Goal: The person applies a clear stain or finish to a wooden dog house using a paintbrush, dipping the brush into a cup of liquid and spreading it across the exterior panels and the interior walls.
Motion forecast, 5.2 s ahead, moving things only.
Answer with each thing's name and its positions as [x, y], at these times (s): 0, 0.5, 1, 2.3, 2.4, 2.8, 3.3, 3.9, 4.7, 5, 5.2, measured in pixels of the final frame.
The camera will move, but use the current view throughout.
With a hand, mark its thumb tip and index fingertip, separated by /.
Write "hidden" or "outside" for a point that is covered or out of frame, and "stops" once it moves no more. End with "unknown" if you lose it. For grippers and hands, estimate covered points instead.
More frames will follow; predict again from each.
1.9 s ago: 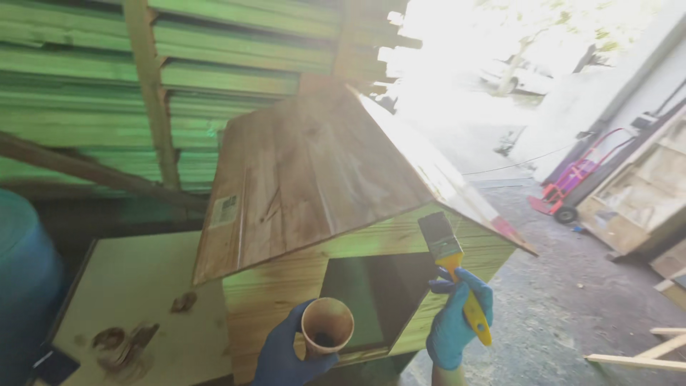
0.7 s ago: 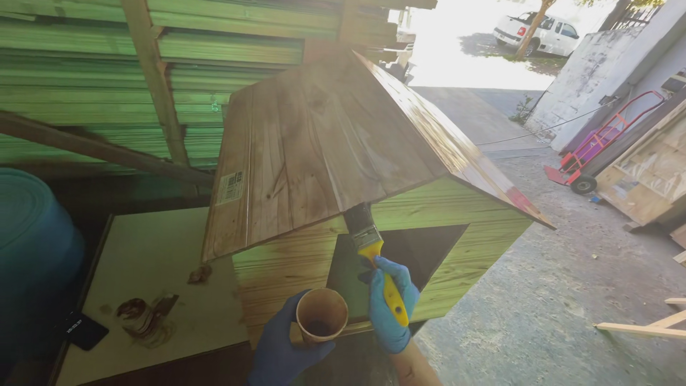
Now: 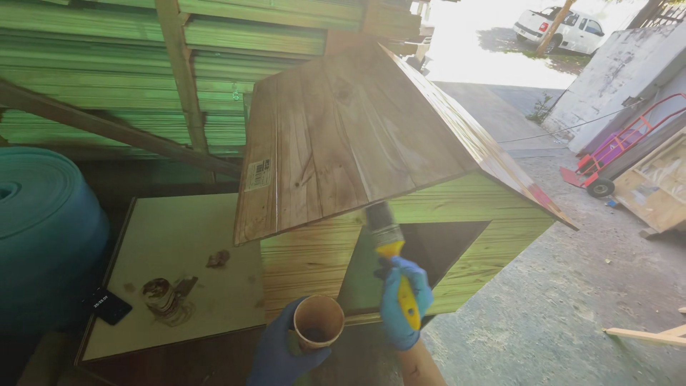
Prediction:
paper cup: [318, 324] [306, 335] [283, 359] [301, 357] [293, 363] [275, 367] [270, 369] [264, 339] [271, 321] [263, 325] [255, 330]
paintbrush with yellow handle: [392, 257] [347, 265] [424, 246] [340, 375] [324, 381] [304, 382] outside [312, 376] [359, 266] [308, 283] [326, 276]
left hand: [328, 349]/[315, 304] [315, 362]/[304, 315] [289, 385]/[281, 336] [304, 375]/[296, 327] [296, 376]/[291, 331] [278, 378]/[277, 338] [272, 380]/[277, 343] [265, 360]/[268, 317] [272, 344]/[273, 300] [264, 349]/[263, 305] [258, 353]/[258, 309]
right hand: [389, 267]/[390, 263] [351, 276]/[352, 270] [414, 256]/[417, 251] [344, 367]/[343, 380] [321, 371]/[323, 384] [303, 374]/[304, 385] [299, 385]/outside [317, 372]/[311, 372] [361, 278]/[367, 263] [317, 294]/[319, 282] [328, 287]/[328, 277]

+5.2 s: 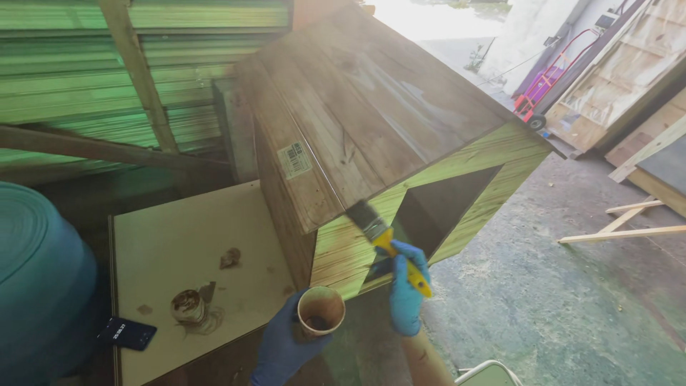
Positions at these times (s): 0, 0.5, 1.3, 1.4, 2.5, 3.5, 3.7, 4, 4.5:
paper cup: [320, 313] [314, 315] [299, 323] [301, 323] [297, 334] [317, 347] [332, 356] [340, 361] [334, 357]
paintbrush with yellow handle: [388, 246] [360, 263] [373, 257] [345, 272] [358, 269] [388, 342] [381, 368] [369, 373] [379, 368]
left hand: [331, 333]/[316, 294] [325, 337]/[307, 297] [309, 343]/[293, 306] [311, 344]/[294, 307] [307, 355]/[290, 316] [326, 365]/[314, 324] [340, 373]/[337, 341] [346, 378]/[339, 337] [337, 373]/[330, 336]
right hand: [394, 255]/[390, 246] [364, 276]/[367, 266] [375, 271]/[379, 265] [350, 285]/[352, 278] [358, 283]/[360, 280] [396, 334]/[395, 340] [384, 358]/[385, 366] [368, 367]/[367, 371] [385, 360]/[380, 366]

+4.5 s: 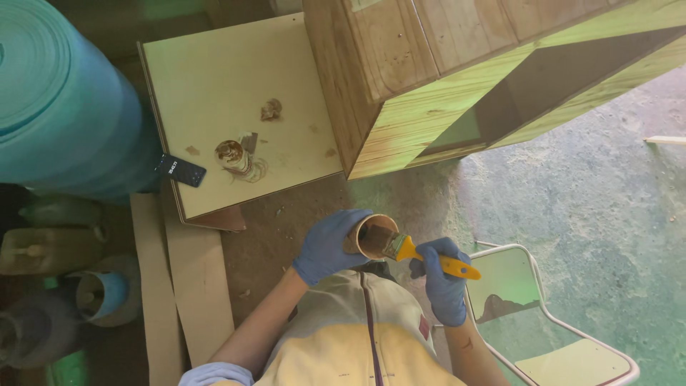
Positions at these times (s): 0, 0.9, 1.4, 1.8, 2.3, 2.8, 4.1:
paper cup: [374, 237] [436, 246] [446, 243] [446, 249] [465, 232] [410, 176] [454, 160]
paintbrush with yellow handle: [417, 253] [453, 253] [472, 247] [475, 246] [511, 238] [495, 164] [534, 106]
left hand: [375, 251]/[373, 218] [431, 265]/[438, 226] [441, 257]/[443, 221] [442, 263]/[443, 229] [483, 250]/[474, 218] [422, 198]/[405, 159] [465, 184]/[445, 143]
right hand: [426, 247]/[419, 251] [449, 248]/[449, 252] [474, 241]/[475, 251] [478, 232]/[479, 247] [530, 230]/[510, 235] [513, 172]/[507, 168] [531, 124]/[543, 115]

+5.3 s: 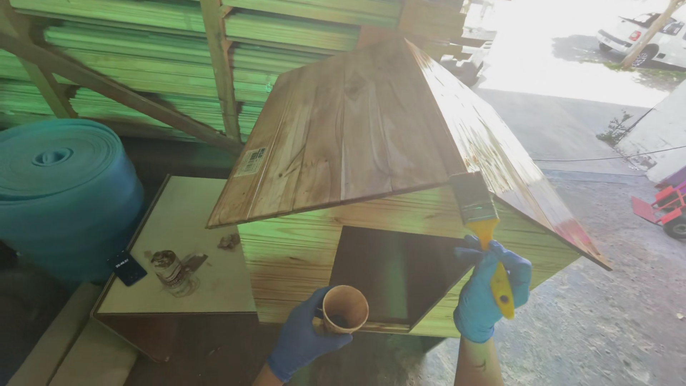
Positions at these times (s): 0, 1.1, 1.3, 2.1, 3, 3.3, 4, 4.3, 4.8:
paper cup: [344, 310] [324, 331] [324, 350] [391, 353] [382, 373] outside outside outside outside
paintbrush with yellow handle: [486, 238] [414, 333] [389, 366] [416, 365] [414, 380] outside outside outside outside
left hand: [348, 335]/[341, 294] [328, 348]/[327, 307] [327, 371]/[326, 326] [398, 373]/[387, 331] outside/[378, 348] outside/[361, 371] outside/[354, 385] outside outside/[378, 370]
right hand: [487, 248]/[492, 253] [435, 332]/[441, 338] [402, 358]/[410, 372] [416, 358]/[424, 367] [414, 369]/[417, 377] outside outside outside outside

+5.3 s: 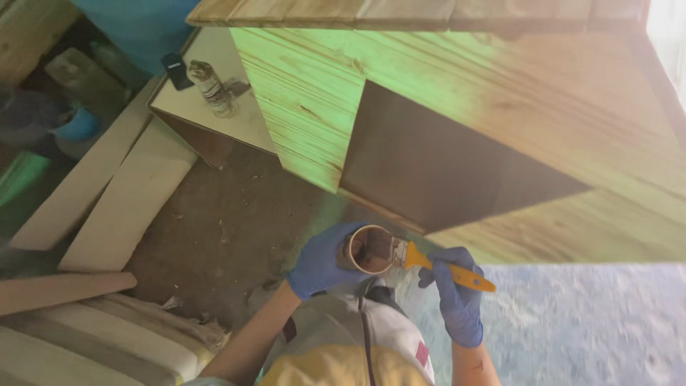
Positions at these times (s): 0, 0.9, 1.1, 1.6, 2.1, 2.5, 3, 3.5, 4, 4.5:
paper cup: [368, 250] [347, 221] [353, 222] [345, 234] [353, 220] [351, 219] [352, 220] [353, 223] [356, 218] [349, 210]
paintbrush with yellow handle: [427, 263] [399, 224] [417, 224] [414, 194] [427, 147] [417, 105] [414, 108] [416, 97] [420, 97] [403, 129]
left hand: [377, 270]/[375, 230] [354, 234]/[347, 204] [359, 238]/[351, 207] [353, 247]/[338, 218] [364, 231]/[353, 207] [360, 234]/[345, 205] [362, 233]/[352, 206] [361, 235]/[346, 209] [363, 231]/[348, 204] [360, 223]/[345, 197]
right hand: [437, 261]/[431, 260] [417, 236]/[413, 226] [438, 238]/[431, 223] [433, 207]/[428, 193] [441, 166]/[441, 144] [435, 123]/[430, 96] [434, 117]/[422, 98] [438, 108]/[426, 86] [440, 112]/[431, 86] [420, 133]/[408, 119]

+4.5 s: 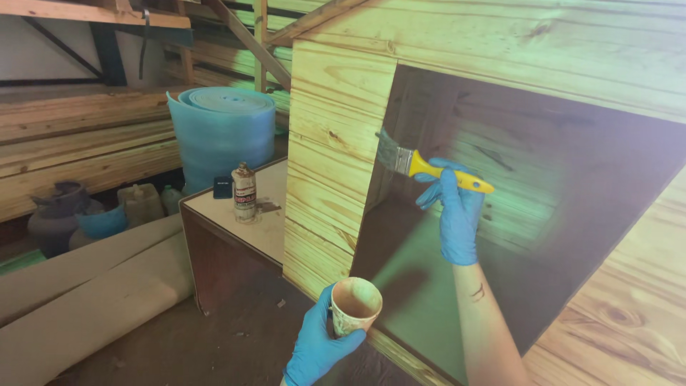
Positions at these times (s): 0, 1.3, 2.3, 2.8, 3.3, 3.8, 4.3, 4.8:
paper cup: [355, 306] [357, 314] [341, 322] [335, 322] [333, 323] [333, 325] [332, 325] [316, 333]
paintbrush with yellow handle: [430, 168] [443, 153] [402, 257] [451, 159] [415, 216] [398, 278] [402, 251] [396, 268]
left hand: [367, 328]/[352, 287] [369, 336]/[354, 292] [352, 347]/[338, 300] [346, 345]/[332, 301] [343, 349]/[330, 302] [343, 352]/[330, 307] [342, 347]/[327, 308] [325, 359]/[309, 319]
right hand: [450, 168]/[435, 161] [466, 162]/[454, 151] [418, 256]/[405, 251] [473, 172]/[459, 162] [432, 225]/[422, 215] [411, 282]/[404, 274] [415, 256]/[406, 249] [409, 277]/[403, 267]

